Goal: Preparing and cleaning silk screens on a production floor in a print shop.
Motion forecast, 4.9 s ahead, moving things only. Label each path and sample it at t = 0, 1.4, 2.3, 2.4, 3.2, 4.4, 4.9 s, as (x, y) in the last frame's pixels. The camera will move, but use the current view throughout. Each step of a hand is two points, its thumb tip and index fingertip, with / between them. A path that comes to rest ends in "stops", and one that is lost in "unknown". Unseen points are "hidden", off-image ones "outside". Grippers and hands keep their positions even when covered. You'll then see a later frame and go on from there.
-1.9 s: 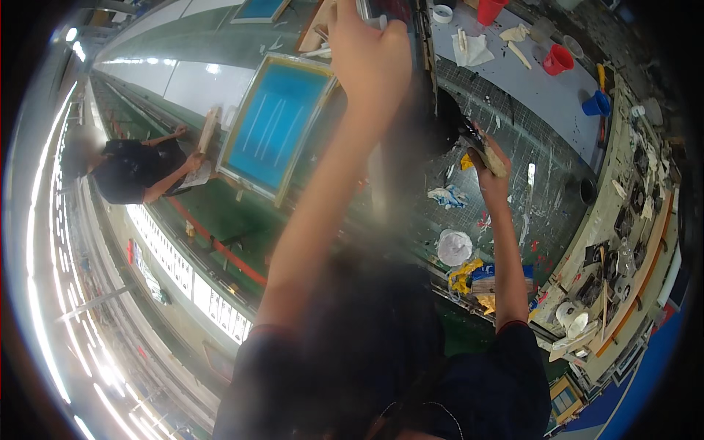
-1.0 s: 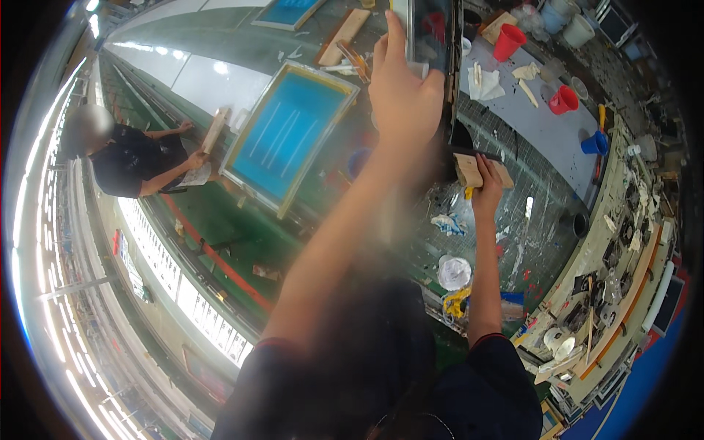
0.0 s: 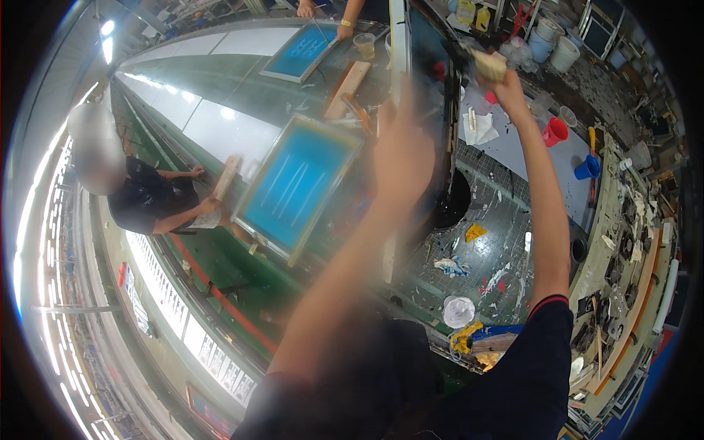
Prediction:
ink-stained metal-framed silk screen: (422, 115) (420, 160) (430, 158) (430, 159) (416, 119) (414, 129) (397, 117)
wooden squeegee with black blade: (484, 63) (447, 223) (494, 215) (494, 217) (457, 233) (486, 199) (520, 216)
left hand: (417, 142)/(400, 78) (407, 150)/(374, 97) (425, 142)/(400, 87) (423, 143)/(400, 89) (419, 149)/(376, 93) (413, 150)/(366, 92) (400, 145)/(358, 94)
right hand: (481, 79)/(480, 67) (450, 226)/(436, 215) (482, 222)/(477, 203) (483, 222)/(480, 203) (458, 237)/(463, 217) (494, 203)/(490, 187) (521, 227)/(523, 215)

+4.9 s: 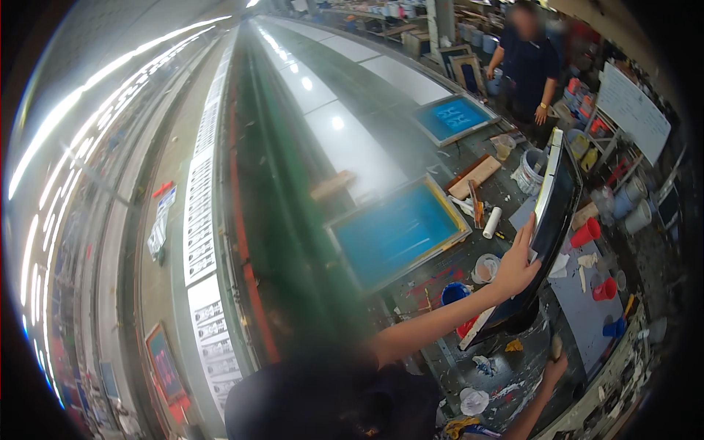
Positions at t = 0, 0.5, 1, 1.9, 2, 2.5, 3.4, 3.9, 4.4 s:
ink-stained metal-framed silk screen: (544, 242) (544, 238) (551, 245) (570, 275) (569, 272) (574, 272) (575, 268) (582, 276) (580, 272)
wooden squeegee with black blade: (556, 344) (538, 322) (549, 346) (523, 357) (521, 359) (525, 358) (516, 333) (520, 350) (526, 354)
left hand: (535, 261)/(530, 211) (534, 254)/(533, 207) (537, 246)/(540, 202) (581, 286)/(577, 239) (581, 285)/(576, 239) (577, 279)/(571, 236) (575, 276)/(570, 232) (581, 285)/(579, 239) (580, 282)/(580, 242)
right hand: (552, 353)/(558, 344) (535, 333)/(539, 326) (547, 345)/(546, 337) (518, 345)/(528, 342) (512, 347)/(523, 346) (518, 341)/(524, 342) (512, 313)/(519, 309) (522, 333)/(528, 336) (525, 355)/(533, 354)

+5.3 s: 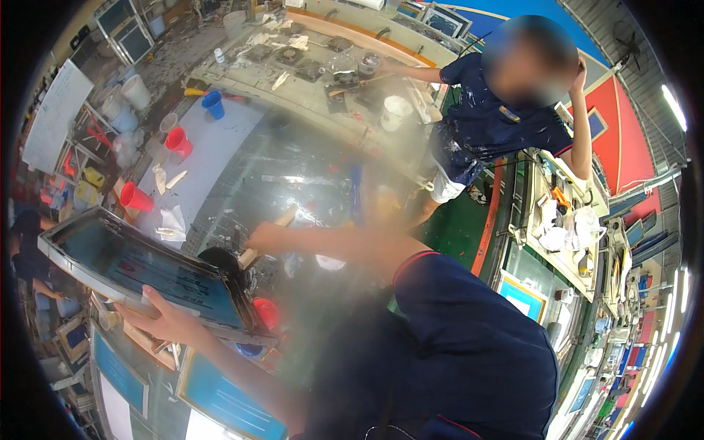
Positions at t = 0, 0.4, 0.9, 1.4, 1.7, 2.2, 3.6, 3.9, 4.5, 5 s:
ink-stained metal-framed silk screen: (154, 275) (150, 275) (153, 274) (143, 300) (138, 300) (132, 295) (114, 262) (111, 269) (114, 282) (117, 285)
wooden squeegee with black blade: (264, 236) (274, 230) (251, 188) (285, 255) (230, 232) (210, 247) (157, 214) (132, 206) (113, 246) (202, 289)
left hand: (142, 289)/(118, 304) (142, 291)/(118, 305) (140, 290)/(116, 303) (145, 316)/(113, 321) (139, 313)/(115, 324) (152, 304)/(122, 316) (165, 300)/(124, 299) (165, 308)/(121, 306) (162, 313)/(119, 311) (144, 310)/(118, 319)
right hand: (260, 257)/(251, 249) (269, 238)/(266, 232) (247, 191)/(246, 178) (289, 253)/(281, 245) (219, 217)/(221, 219) (189, 242)/(200, 239) (150, 214)/(159, 212) (122, 203)/(126, 201) (129, 239)/(111, 234) (200, 286)/(191, 281)

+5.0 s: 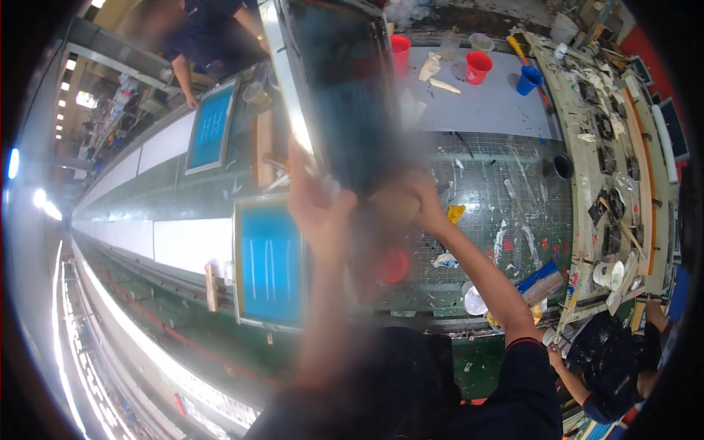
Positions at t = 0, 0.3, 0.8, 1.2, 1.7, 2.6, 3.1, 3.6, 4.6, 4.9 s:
ink-stained metal-framed silk screen: (347, 121) (331, 139) (320, 147) (332, 123) (317, 112) (337, 175) (337, 171) (339, 175) (343, 134) (328, 142)
wooden squeegee with black blade: (394, 207) (397, 213) (393, 229) (399, 221) (410, 225) (456, 229) (438, 214) (481, 186) (472, 210) (484, 191)
left hand: (353, 188)/(297, 142) (315, 194)/(271, 146) (295, 194)/(256, 147) (344, 193)/(297, 141) (342, 187)/(285, 136) (328, 186)/(276, 139) (326, 189)/(279, 142) (329, 193)/(284, 146) (344, 195)/(300, 147) (325, 187)/(282, 144)
right hand: (395, 202)/(394, 190) (391, 223)/(388, 208) (390, 242)/(387, 229) (400, 229)/(393, 220) (419, 228)/(408, 219) (453, 236)/(451, 214) (444, 224)/(443, 204) (481, 205)/(482, 191) (472, 212)/(465, 196) (490, 200)/(491, 190)

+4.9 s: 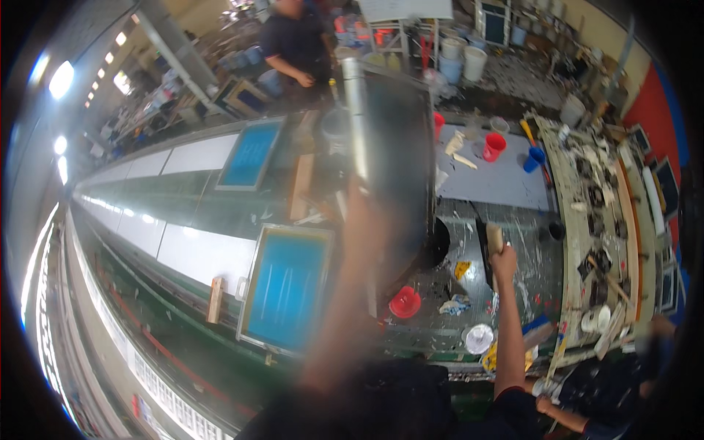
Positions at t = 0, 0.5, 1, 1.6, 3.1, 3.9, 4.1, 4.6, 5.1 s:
ink-stained metal-framed silk screen: (394, 181) (379, 187) (384, 174) (387, 173) (368, 171) (369, 187) (374, 183) (401, 175) (402, 186)
wooden squeegee with black blade: (491, 247) (451, 215) (439, 165) (436, 137) (388, 174) (419, 261) (428, 271) (434, 244) (468, 234)
left hand: (384, 215)/(358, 175) (362, 209)/(335, 170) (373, 222)/(342, 178) (388, 228)/(358, 180) (360, 215)/(329, 174) (342, 217)/(313, 185) (348, 214)/(316, 182) (381, 215)/(351, 168) (385, 210)/(357, 164)
right hand: (495, 255)/(497, 246) (457, 190)/(453, 193) (430, 136)/(435, 147) (430, 110)/(439, 121) (387, 179)/(387, 164) (416, 272)/(410, 263) (422, 283)/(418, 272) (422, 271)/(424, 259) (464, 244)/(457, 229)

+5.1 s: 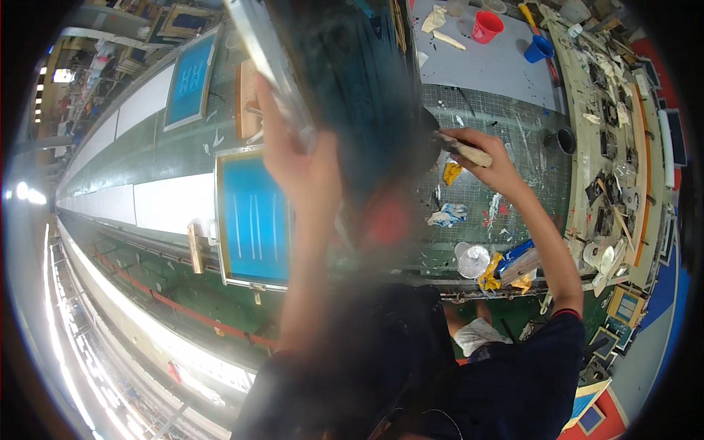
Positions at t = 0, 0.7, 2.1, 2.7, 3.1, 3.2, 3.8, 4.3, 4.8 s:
ink-stained metal-framed silk screen: (347, 93) (356, 107) (339, 115) (304, 113) (325, 92) (324, 81) (332, 84) (350, 95) (357, 75)
wooden squeegee with black blade: (462, 148) (452, 192) (502, 176) (497, 158) (490, 91) (462, 14) outside (508, 18) (499, 104)
left hand: (323, 135)/(262, 76) (395, 166)/(313, 106) (362, 160)/(313, 125) (341, 193)/(286, 145) (367, 211)/(323, 162) (367, 212)/(324, 158) (361, 203)/(329, 141) (372, 191)/(348, 132) (369, 179)/(345, 112)
right hand: (455, 163)/(446, 140) (447, 199)/(447, 173) (481, 167)/(485, 163) (524, 134)/(520, 127) (472, 48)/(485, 48) (454, 15)/(468, 8) outside (459, 8)/(459, 9) (446, 96)/(444, 91)

